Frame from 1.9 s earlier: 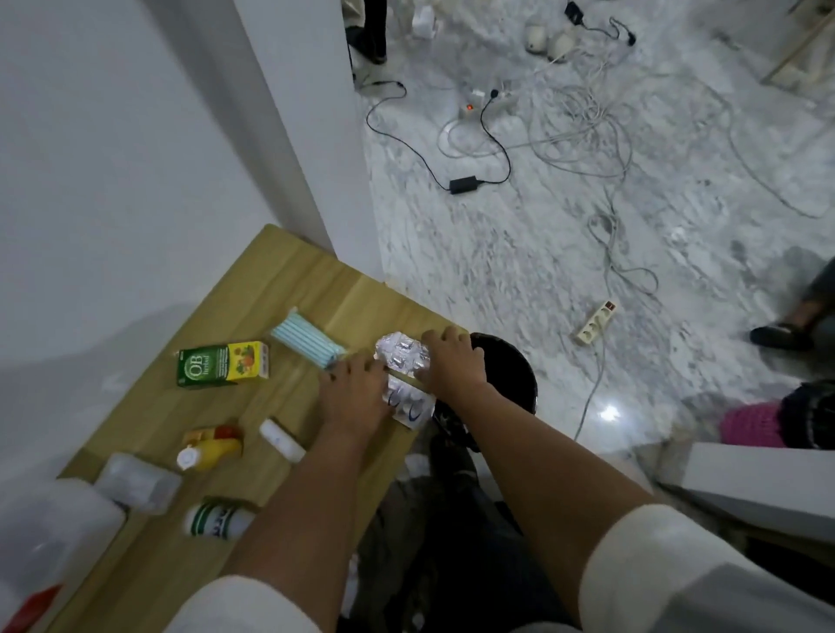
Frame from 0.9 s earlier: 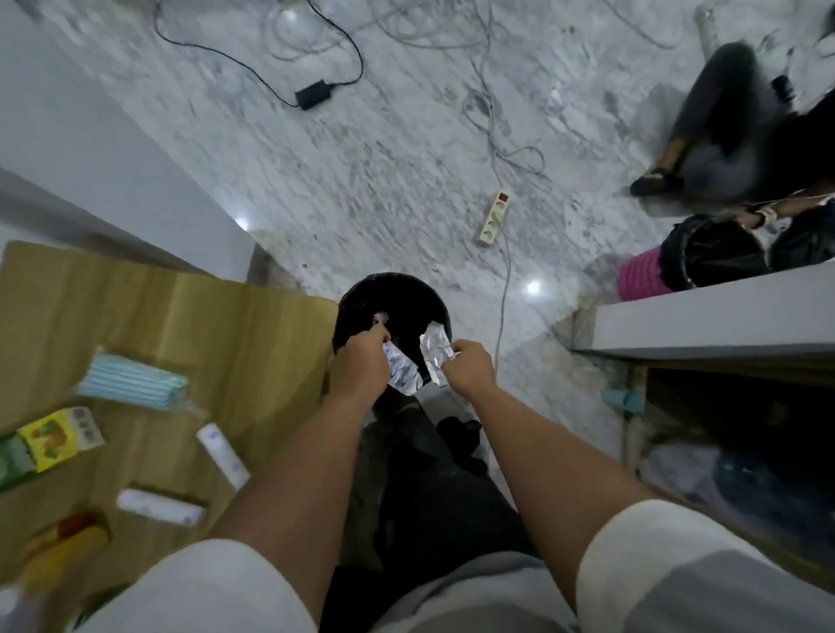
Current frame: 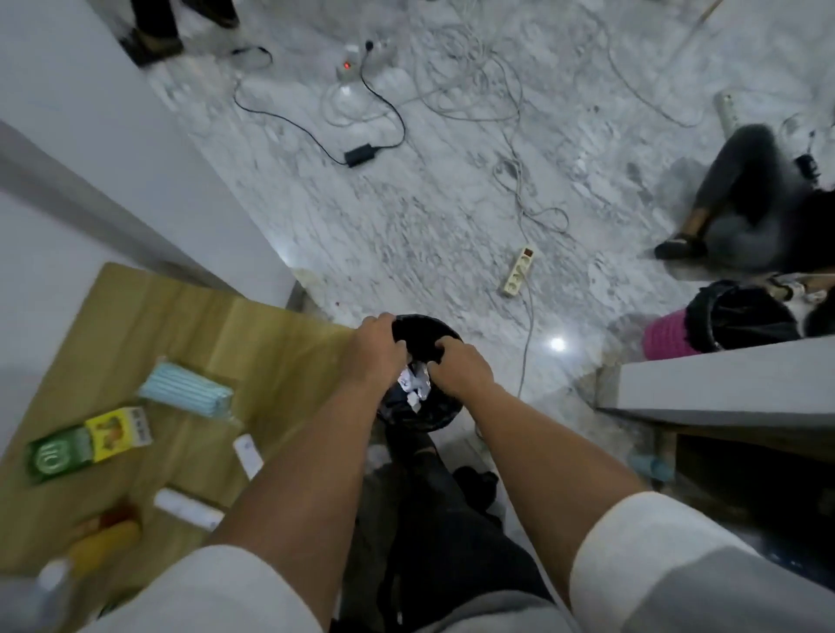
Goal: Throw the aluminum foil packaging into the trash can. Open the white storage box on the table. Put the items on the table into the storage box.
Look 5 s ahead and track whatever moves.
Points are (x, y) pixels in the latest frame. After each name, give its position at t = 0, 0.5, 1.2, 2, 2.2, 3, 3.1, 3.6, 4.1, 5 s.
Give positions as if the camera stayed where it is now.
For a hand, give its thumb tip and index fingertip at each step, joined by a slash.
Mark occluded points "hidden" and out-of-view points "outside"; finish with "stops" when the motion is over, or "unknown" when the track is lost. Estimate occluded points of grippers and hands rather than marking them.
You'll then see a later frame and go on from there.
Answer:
left hand: (401, 338)/(390, 316) outside outside outside outside outside outside outside outside outside
right hand: (431, 361)/(440, 342) (34, 495)/(48, 444) outside outside outside outside outside outside outside outside

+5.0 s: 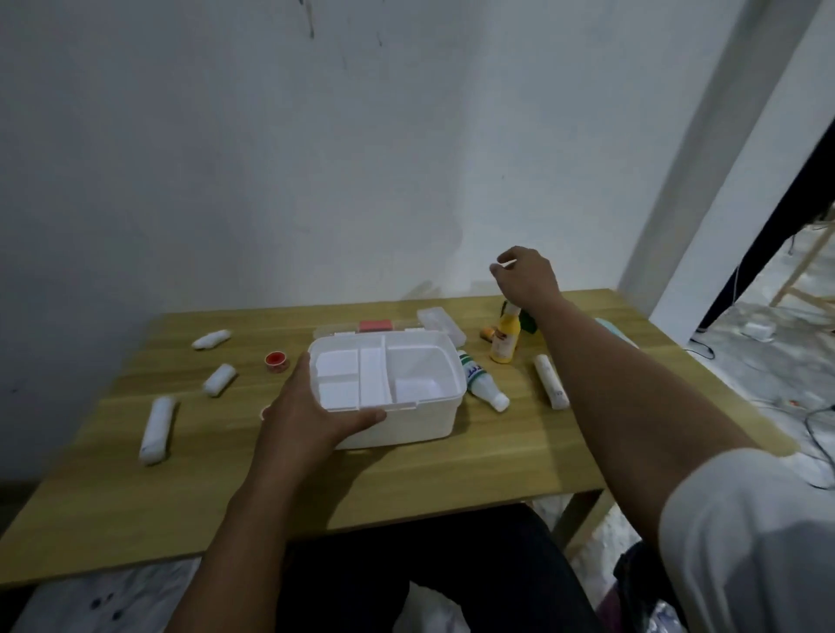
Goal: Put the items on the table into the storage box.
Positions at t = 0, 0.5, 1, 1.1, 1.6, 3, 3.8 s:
white storage box with red latch: (388, 386) (394, 381) (394, 383) (394, 386) (396, 384) (391, 375) (390, 369)
green and yellow carton: (526, 318) (526, 312) (536, 298) (540, 285) (453, 278) (405, 367) (403, 366)
left hand: (387, 411)/(329, 343) (392, 406)/(332, 341) (391, 406)/(337, 343) (393, 407)/(339, 343) (390, 398)/(339, 339) (382, 387)/(341, 329) (380, 385)/(336, 327)
right hand: (491, 265)/(497, 263) (543, 331)/(549, 314) (554, 316)/(571, 297) (560, 299)/(579, 281) (491, 296)/(490, 266) (405, 362)/(402, 340) (446, 322)/(451, 318)

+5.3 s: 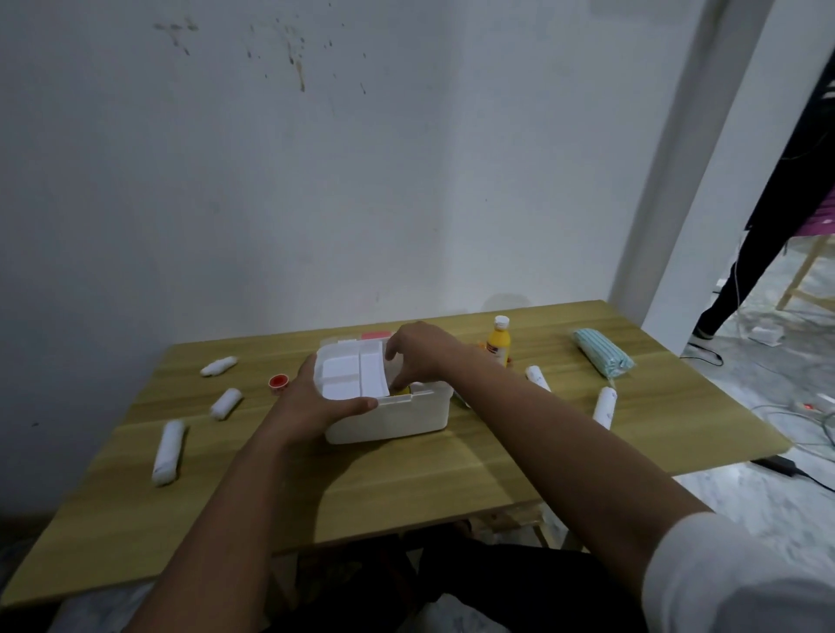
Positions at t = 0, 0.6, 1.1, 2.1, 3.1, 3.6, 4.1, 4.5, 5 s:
pack of blue face masks: (603, 352) (603, 352) (575, 327) (513, 272) hidden hidden hidden hidden hidden
white bottle with green label: (474, 396) (474, 396) (474, 396) (474, 396) (474, 396) (474, 396) (470, 393) (481, 348) (427, 354)
left hand: (375, 400)/(334, 348) (374, 400)/(334, 348) (373, 400)/(336, 350) (374, 398)/(336, 350) (375, 401)/(332, 350) (376, 401)/(333, 351) (369, 400)/(315, 340) (371, 400)/(350, 346) (373, 400)/(331, 335)
right hand: (390, 391)/(388, 359) (387, 387)/(389, 356) (542, 286)/(536, 282) (523, 287)/(529, 263) (403, 390)/(398, 389) (438, 329)/(431, 332) (486, 414)/(488, 387) (493, 331)/(498, 324) (432, 325)/(429, 314)

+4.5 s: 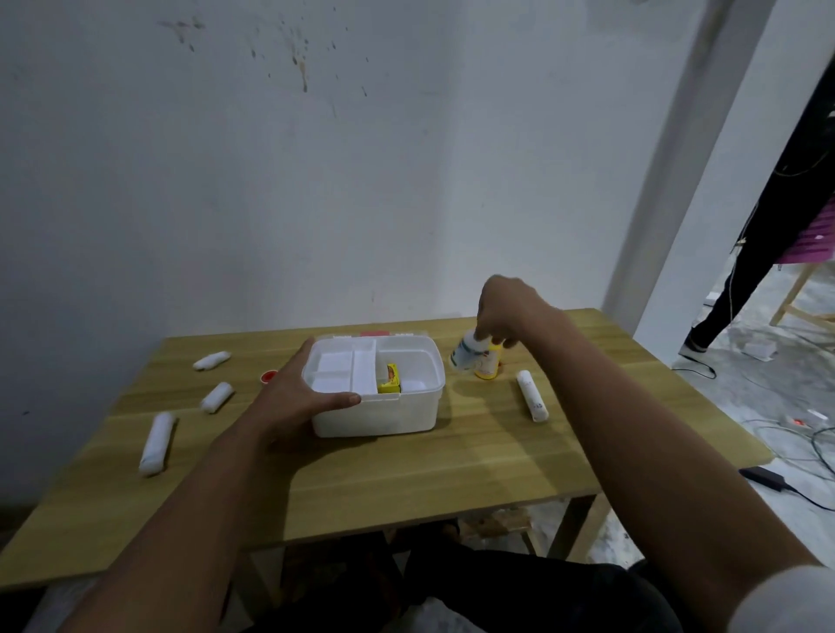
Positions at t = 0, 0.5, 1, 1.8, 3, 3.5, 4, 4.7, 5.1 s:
white bottle with green label: (471, 350) (417, 353) (414, 361) (419, 351) stops
yellow bottle with white cap: (489, 360) (489, 360) (489, 360) (475, 328) (422, 373) stops
small orange bottle with red cap: (477, 355) (477, 355) (477, 355) (477, 355) (472, 353) (460, 322) (402, 378) (408, 382) (408, 382)
left hand: (361, 398)/(342, 344) (363, 397)/(324, 332) (364, 397)/(323, 335) (367, 398)/(328, 338) (366, 396)/(330, 339) (365, 397)/(326, 340) (365, 396)/(327, 340) (367, 395)/(334, 339) (365, 396)/(340, 351)
right hand: (484, 334)/(489, 327) (424, 326)/(422, 315) (411, 337)/(423, 327) (470, 313)/(479, 297) (472, 353)/(484, 350) (460, 325)/(474, 317) (400, 371)/(397, 358) (400, 342)/(398, 334) (540, 368)/(570, 374)

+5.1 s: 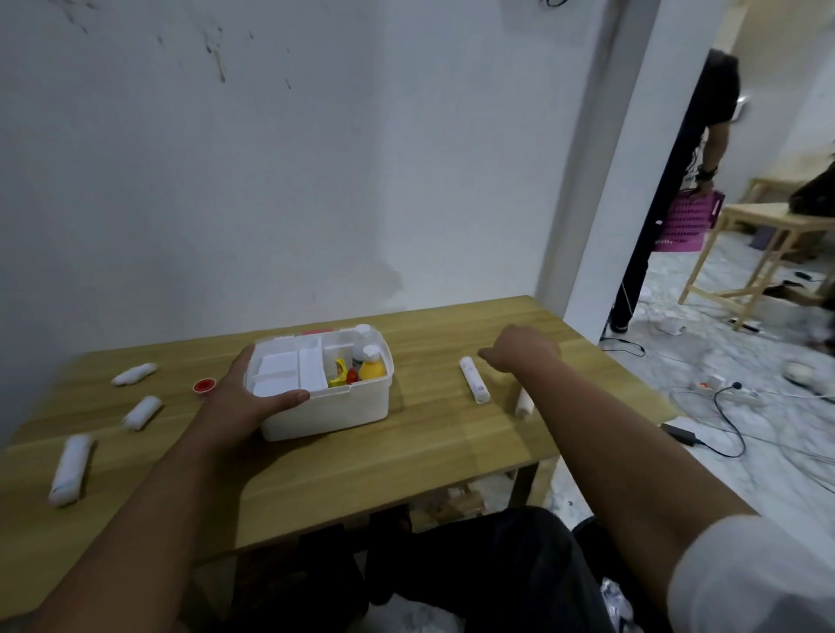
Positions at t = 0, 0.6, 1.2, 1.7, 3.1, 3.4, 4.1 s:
white wrapped bandage roll: (524, 403) (426, 369) (410, 344) (392, 314) (374, 370) hidden hidden
white wrapped bandage roll: (474, 380) (474, 380) (430, 362) (397, 324) (379, 370) hidden hidden
left hand: (308, 394)/(278, 349) (308, 390)/(273, 339) (310, 392)/(273, 340) (315, 393)/(279, 346) (310, 396)/(272, 347) (311, 390)/(278, 343) (149, 405)/(147, 422)
right hand: (479, 352)/(507, 355) (438, 364)/(447, 362) (417, 350)/(438, 354) (383, 310)/(396, 297) (360, 351)/(369, 340) (353, 390)/(361, 338) (352, 392)/(364, 329)

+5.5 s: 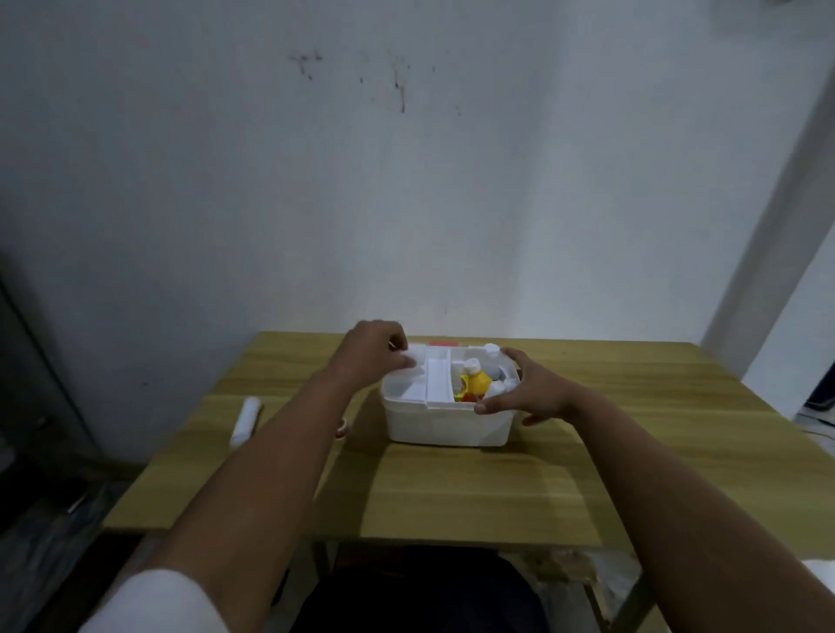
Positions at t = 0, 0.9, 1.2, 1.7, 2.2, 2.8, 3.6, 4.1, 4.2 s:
white storage box with red latch: (449, 395) (449, 395) (449, 394) (447, 395) (452, 397) (449, 397) (448, 397) (436, 395) (453, 367)
red tape roll: (346, 379) (346, 379) (346, 379) (349, 382) (414, 361) (413, 383) (414, 387) hidden hidden
red and white tape roll: (341, 429) (338, 413) (343, 393) (367, 381) (395, 366) (394, 378) (393, 392) hidden hidden
long white bandage roll: (245, 423) (245, 423) (245, 423) (245, 423) (245, 423) (245, 423) (308, 380) (422, 386) (442, 353)
left hand: (412, 362)/(403, 351) (350, 420)/(340, 409) (360, 394)/(336, 363) (356, 383)/(347, 379) (425, 365)/(412, 350) (423, 389)/(410, 369) (316, 369)/(306, 379) (426, 363)/(415, 365) (437, 330)/(428, 340)
right hand: (474, 411)/(497, 349) (477, 411)/(495, 351) (479, 412)/(496, 350) (480, 412)/(496, 351) (479, 412)/(497, 350) (478, 411)/(498, 351) (479, 412)/(499, 352) (463, 405)/(482, 347) (476, 364)/(495, 334)

